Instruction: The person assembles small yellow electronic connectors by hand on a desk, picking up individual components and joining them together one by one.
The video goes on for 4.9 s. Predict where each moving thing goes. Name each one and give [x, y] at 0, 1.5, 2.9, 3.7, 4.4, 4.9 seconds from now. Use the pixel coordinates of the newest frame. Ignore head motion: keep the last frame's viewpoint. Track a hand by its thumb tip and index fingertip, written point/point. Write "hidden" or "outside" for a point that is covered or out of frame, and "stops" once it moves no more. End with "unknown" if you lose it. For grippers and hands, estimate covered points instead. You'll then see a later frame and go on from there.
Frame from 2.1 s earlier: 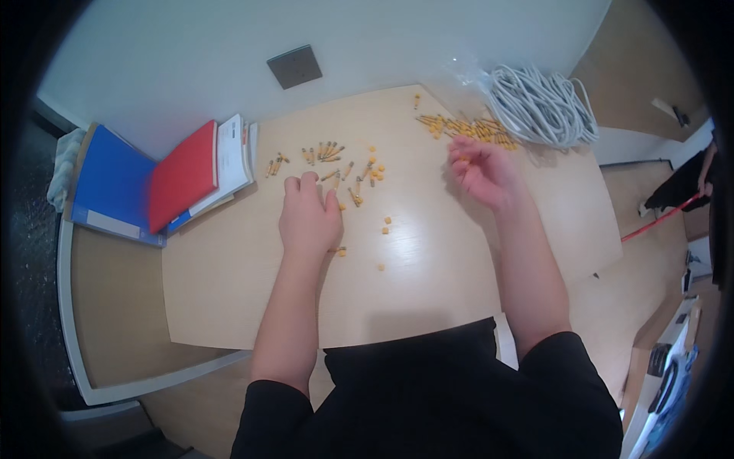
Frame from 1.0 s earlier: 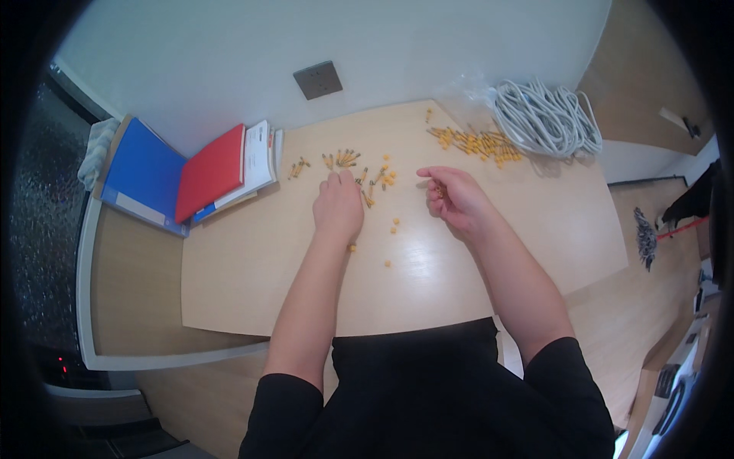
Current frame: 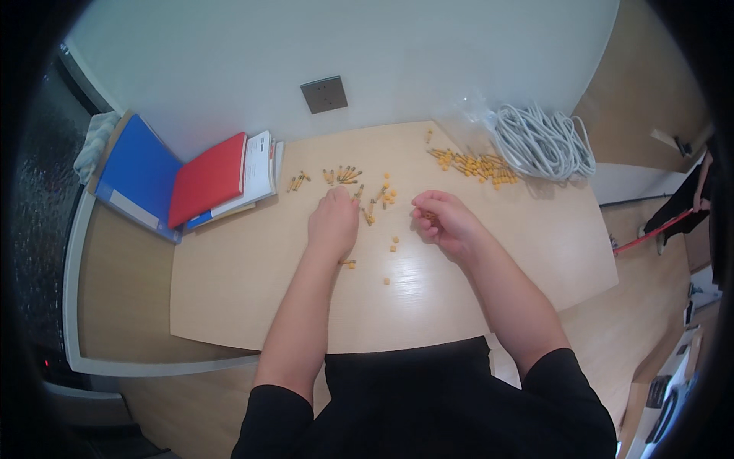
yellow metal-tipped connector: hidden [382, 219] [397, 224] [393, 221] [398, 227] [392, 222]
left hand: [356, 202]/[344, 202] [391, 224]/[390, 232] [395, 230]/[396, 230] [393, 225]/[389, 229] [400, 233]/[394, 233] [393, 227]/[389, 228]
right hand: [416, 202]/[418, 204] [404, 223]/[400, 214] [405, 209]/[415, 236] [404, 226]/[402, 222] [409, 213]/[408, 230] [406, 228]/[401, 221]

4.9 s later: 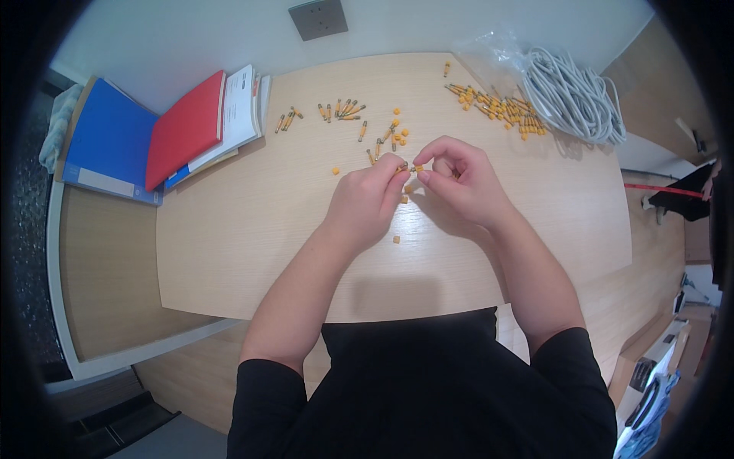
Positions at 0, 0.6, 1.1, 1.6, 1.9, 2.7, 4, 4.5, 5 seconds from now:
yellow metal-tipped connector: [405, 169] [410, 175] [405, 171] [411, 171] [529, 120] hidden hidden hidden hidden
left hand: [406, 174]/[400, 175] [411, 182]/[405, 182] [403, 178]/[400, 177] [401, 178]/[400, 177] [386, 165]/[392, 160] [397, 169]/[397, 165] [400, 166]/[400, 160] [398, 170]/[398, 174] [407, 180]/[404, 177]
right hand: [421, 177]/[416, 169] [416, 167]/[422, 182] [420, 178]/[419, 174] [427, 176]/[426, 171] [531, 117]/[535, 119] [423, 168]/[409, 163] [421, 169]/[415, 160] [416, 172]/[412, 165] [413, 159]/[415, 177]

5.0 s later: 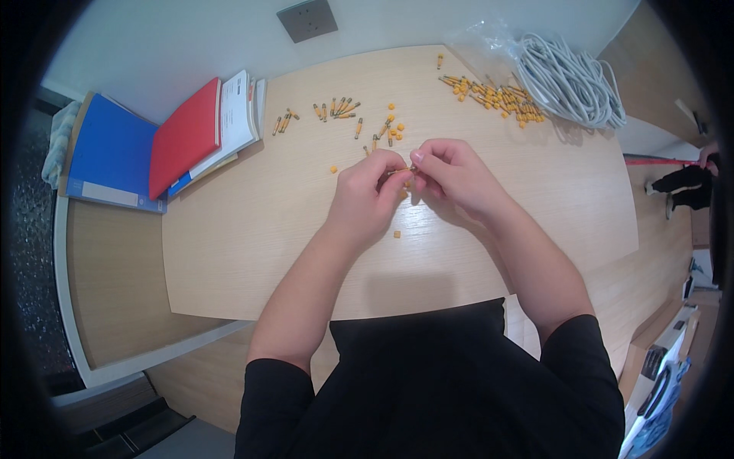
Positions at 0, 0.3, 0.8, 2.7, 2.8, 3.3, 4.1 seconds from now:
yellow metal-tipped connector: [400, 171] [399, 166] [396, 167] [403, 171] [398, 167] [402, 168] [484, 109]
left hand: [405, 175]/[402, 172] [401, 171]/[397, 167] [401, 170]/[396, 168] [401, 172]/[397, 170] [398, 170]/[395, 167] [398, 169]/[394, 169] [376, 157]/[369, 143]
right hand: [409, 153]/[412, 171] [418, 146]/[411, 153] [411, 170]/[411, 168] [414, 159]/[414, 178] [417, 161]/[413, 168] [411, 173]/[410, 171] [487, 116]/[489, 115]

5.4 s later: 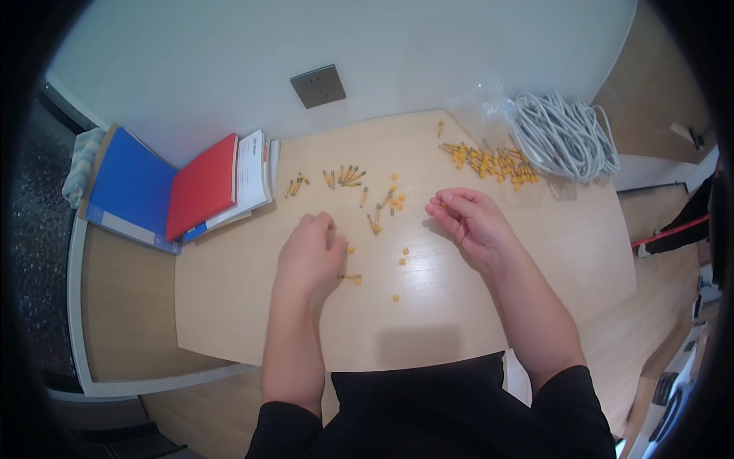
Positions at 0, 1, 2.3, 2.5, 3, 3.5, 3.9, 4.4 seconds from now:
yellow metal-tipped connector: [364, 196] [356, 211] hidden hidden [404, 238] stops
left hand: [334, 235]/[326, 231] [353, 214]/[355, 211] [400, 242]/[403, 239] [403, 245]/[404, 237] [391, 238]/[391, 248] [394, 239]/[397, 239] stops
right hand: [447, 192]/[439, 193] [425, 212]/[422, 211] [407, 235]/[407, 244] [408, 241]/[409, 246] [414, 238]/[413, 236] [416, 235]/[417, 230] [409, 239]/[408, 229] [408, 243]/[406, 230]

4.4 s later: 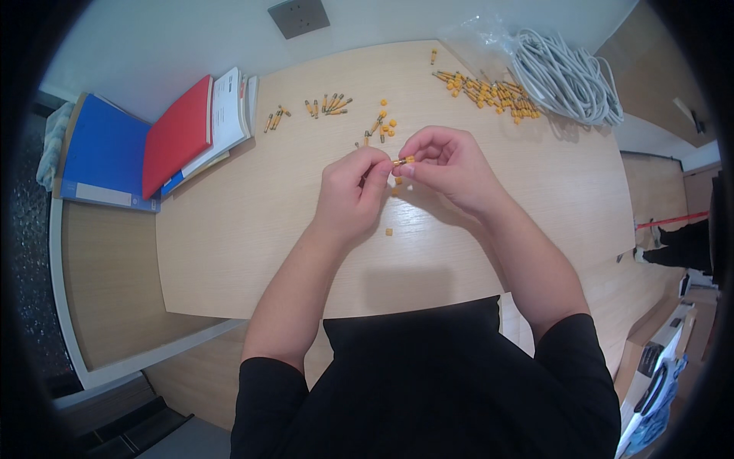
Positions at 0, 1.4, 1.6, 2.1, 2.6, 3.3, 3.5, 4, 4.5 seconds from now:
yellow metal-tipped connector: [362, 154] [362, 154] [362, 154] [362, 154] [362, 154] [362, 154] [362, 154] [362, 162] [388, 156]
right hand: [401, 170]/[399, 156] [398, 167]/[395, 162] [399, 167]/[396, 163] [411, 169]/[409, 161] [467, 64]/[464, 63] [432, 131]/[425, 124] [420, 133]/[418, 132] [408, 148]/[404, 145] [401, 148]/[395, 146]

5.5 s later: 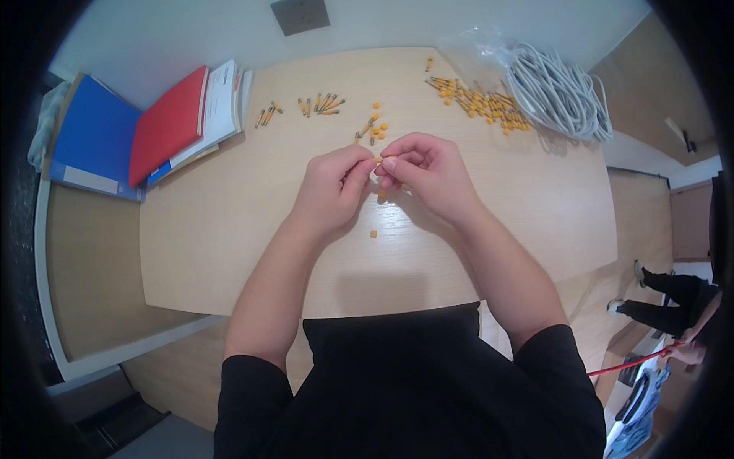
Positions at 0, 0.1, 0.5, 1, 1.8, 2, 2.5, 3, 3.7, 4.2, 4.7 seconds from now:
yellow metal-tipped connector: [376, 161] [375, 161] [373, 159] [371, 162] [376, 170] [377, 162] [439, 61] [440, 65] [440, 72] stops
small yellow cap: hidden hidden hidden [383, 161] hidden hidden hidden hidden [445, 68] stops
left hand: [370, 164]/[371, 170] [371, 161]/[374, 165] [375, 162]/[376, 163] [371, 164]/[376, 167] [369, 164]/[370, 172] [368, 159]/[367, 162] [342, 139]/[336, 144] [342, 151]/[338, 150] [344, 151]/[337, 139] stops
right hand: [386, 161]/[384, 157] [386, 163]/[383, 159] [385, 162]/[384, 158] [385, 165]/[382, 160] [383, 174]/[383, 167] [394, 159]/[389, 152] [452, 63]/[445, 58] [395, 124]/[386, 112] [386, 125]/[375, 114] [387, 131]/[379, 118] [387, 146]/[382, 136]

